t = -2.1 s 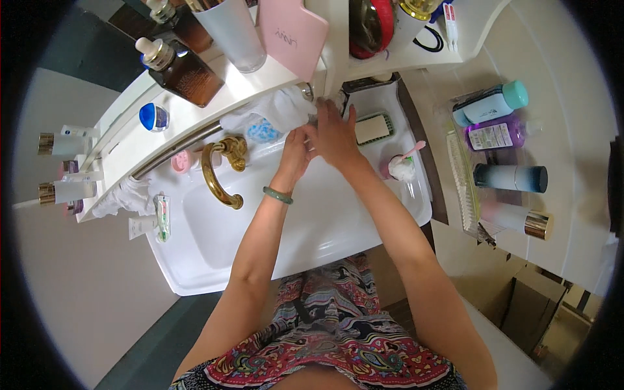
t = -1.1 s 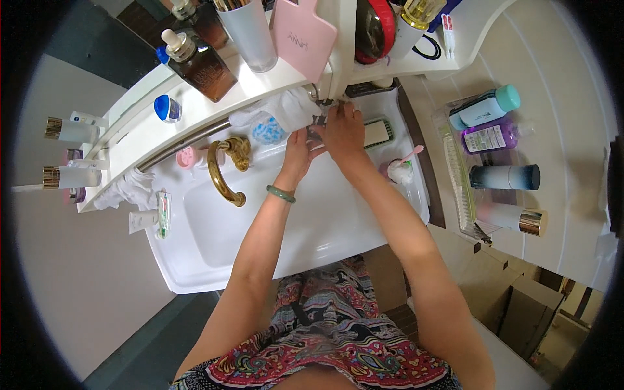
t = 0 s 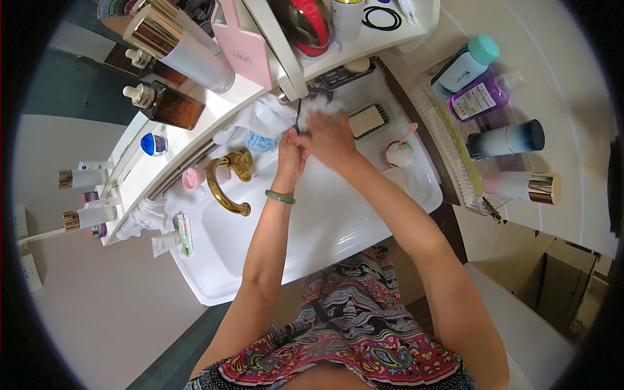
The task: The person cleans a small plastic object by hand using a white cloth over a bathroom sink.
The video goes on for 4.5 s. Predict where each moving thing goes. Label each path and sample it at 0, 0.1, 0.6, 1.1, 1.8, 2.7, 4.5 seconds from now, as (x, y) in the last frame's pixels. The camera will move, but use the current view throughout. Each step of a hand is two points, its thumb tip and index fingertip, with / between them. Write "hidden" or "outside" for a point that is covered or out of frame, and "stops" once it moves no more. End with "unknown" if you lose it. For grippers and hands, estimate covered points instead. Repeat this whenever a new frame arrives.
small white cloth: (318, 107) (326, 96) (329, 176) (283, 182) (286, 205) (290, 178) (301, 205)
left hand: (295, 127)/(306, 128) (294, 126)/(305, 127) (299, 172)/(319, 164) (258, 211)/(255, 213) (274, 203)/(275, 199) (266, 205)/(270, 201) (233, 215)/(242, 217)
right hand: (301, 131)/(313, 115) (302, 122)/(314, 107) (335, 163)/(334, 158) (297, 177)/(297, 168) (284, 196)/(290, 197) (290, 186)/(290, 181) (289, 203)/(294, 200)

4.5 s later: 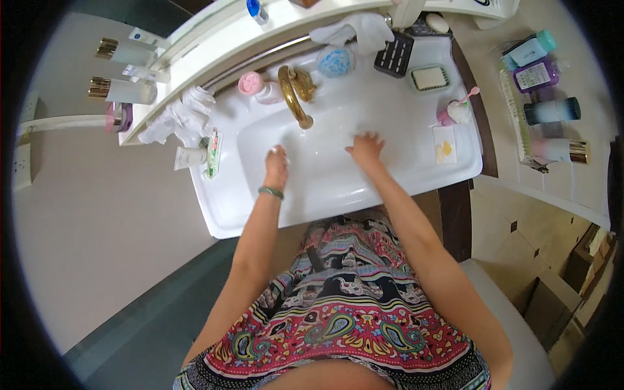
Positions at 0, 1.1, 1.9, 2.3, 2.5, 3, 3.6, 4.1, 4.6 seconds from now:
small white cloth: (355, 142) (361, 141) (358, 133) (386, 113) (346, 130) (363, 133) (369, 143) (403, 50) (382, 59)
left hand: (279, 139)/(287, 143) (361, 150)/(356, 145) (351, 124)/(359, 126) (327, 144)/(329, 142) (341, 129)/(354, 130) (343, 126)/(352, 126) (354, 128)/(363, 129) (368, 72)/(385, 80) (365, 68)/(384, 67)
right hand: (345, 136)/(347, 137) (362, 134)/(354, 138) (376, 130)/(363, 135) (383, 118)/(383, 113) (353, 156)/(351, 142) (381, 131)/(386, 113) (369, 142)/(374, 128) (403, 73)/(404, 60) (383, 73)/(383, 67)

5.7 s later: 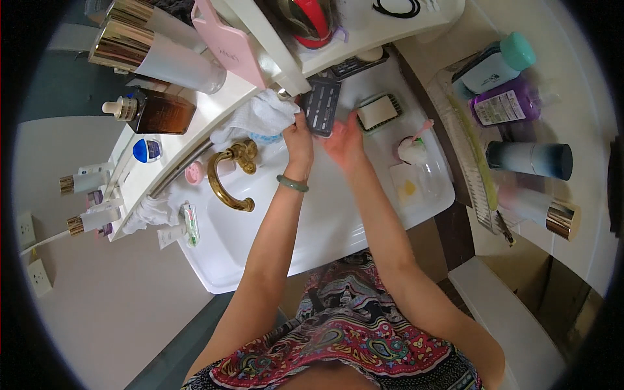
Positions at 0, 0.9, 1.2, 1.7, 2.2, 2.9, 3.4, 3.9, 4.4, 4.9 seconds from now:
small white cloth: hidden hidden hidden hidden hidden (344, 131) (329, 84) (323, 133) (298, 128) (314, 120)
black slotted plastic soap tray: (321, 106) (318, 106) (320, 105) (318, 107) (319, 105) (322, 105) (319, 109) (326, 102) (333, 105) (334, 104)
left hand: (300, 109)/(307, 105) (298, 110)/(298, 102) (298, 109)/(298, 101) (300, 109)/(300, 103) (297, 109)/(296, 102) (297, 108)/(295, 106) (293, 123)/(310, 115) (290, 136)/(314, 126) (297, 131)/(303, 128) (314, 122)/(318, 119)
right hand: (358, 105)/(318, 103) (361, 100)/(314, 98) (362, 93)/(317, 92) (362, 100)/(316, 100) (362, 93)/(315, 91) (354, 125)/(342, 119) (330, 104)/(328, 91) (330, 124)/(327, 121) (342, 104)/(352, 90) (348, 107)/(352, 88)

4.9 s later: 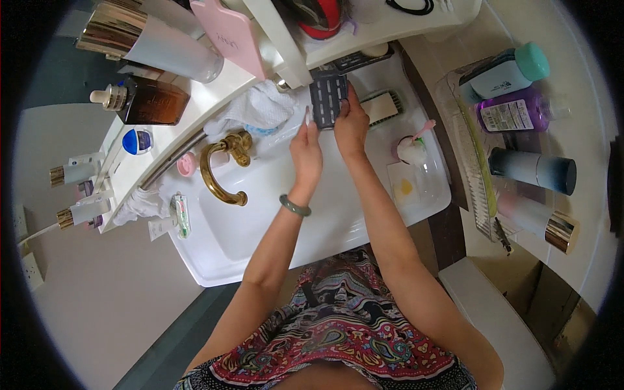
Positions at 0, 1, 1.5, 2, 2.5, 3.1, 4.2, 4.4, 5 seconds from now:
small white cloth: (308, 116) (321, 163) (321, 125) (321, 88) (324, 130) (320, 154) (320, 80) hidden hidden
black slotted plastic soap tray: (330, 100) (321, 105) (329, 96) (318, 99) (314, 98) (311, 97) (309, 100) (314, 98) (316, 98)
left hand: (308, 118)/(312, 115) (314, 157)/(323, 162) (309, 111)/(321, 107) (302, 107)/(314, 113) (298, 122)/(311, 125) (291, 151)/(296, 150) (294, 116)/(303, 114) (300, 116)/(309, 114) (291, 110)/(302, 110)
right hand: (344, 104)/(349, 84) (340, 165)/(333, 155) (330, 121)/(333, 105) (327, 101)/(330, 98) (329, 127)/(329, 123) (359, 148)/(354, 148) (320, 93)/(321, 90) (313, 94)/(313, 94) (334, 105)/(335, 104)

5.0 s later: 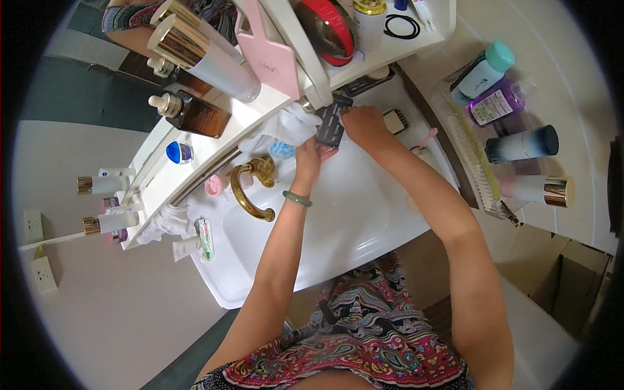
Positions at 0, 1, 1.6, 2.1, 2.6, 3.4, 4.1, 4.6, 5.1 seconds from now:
small white cloth: hidden hidden (318, 121) (313, 135) hidden hidden (325, 142) (326, 135) (327, 136)
black slotted plastic soap tray: (332, 121) (328, 129) (327, 132) (331, 117) (335, 122) (332, 126) stops
right hand: (348, 125)/(350, 125) (333, 126)/(339, 122) (332, 127)/(333, 126) (326, 139)/(329, 136) (325, 126)/(325, 125) (342, 116)/(339, 113) (323, 128)/(320, 125) stops

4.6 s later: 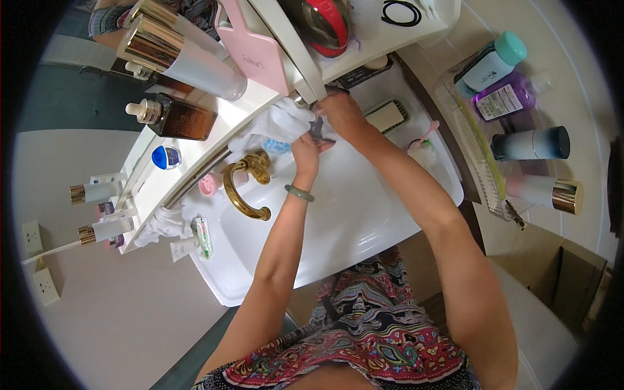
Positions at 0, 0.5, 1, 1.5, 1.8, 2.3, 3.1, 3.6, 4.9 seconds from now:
small white cloth: (325, 127) (326, 128) (324, 137) (335, 148) (340, 155) (313, 172) (300, 209) (323, 168) hidden
left hand: (303, 126)/(314, 128) (303, 124)/(316, 125) (303, 124)/(315, 127) (306, 123)/(318, 130) (314, 150)/(322, 144) (278, 201)/(282, 201) (286, 201)/(292, 201) (278, 203)/(281, 206) (291, 200)/(302, 194)
right hand: (318, 118)/(319, 114) (320, 117)/(321, 113) (333, 140)/(331, 137) (350, 109)/(333, 107) (353, 146)/(346, 143) (317, 186)/(313, 173) (302, 198)/(305, 199) (316, 178)/(321, 169) (289, 205)/(294, 194)

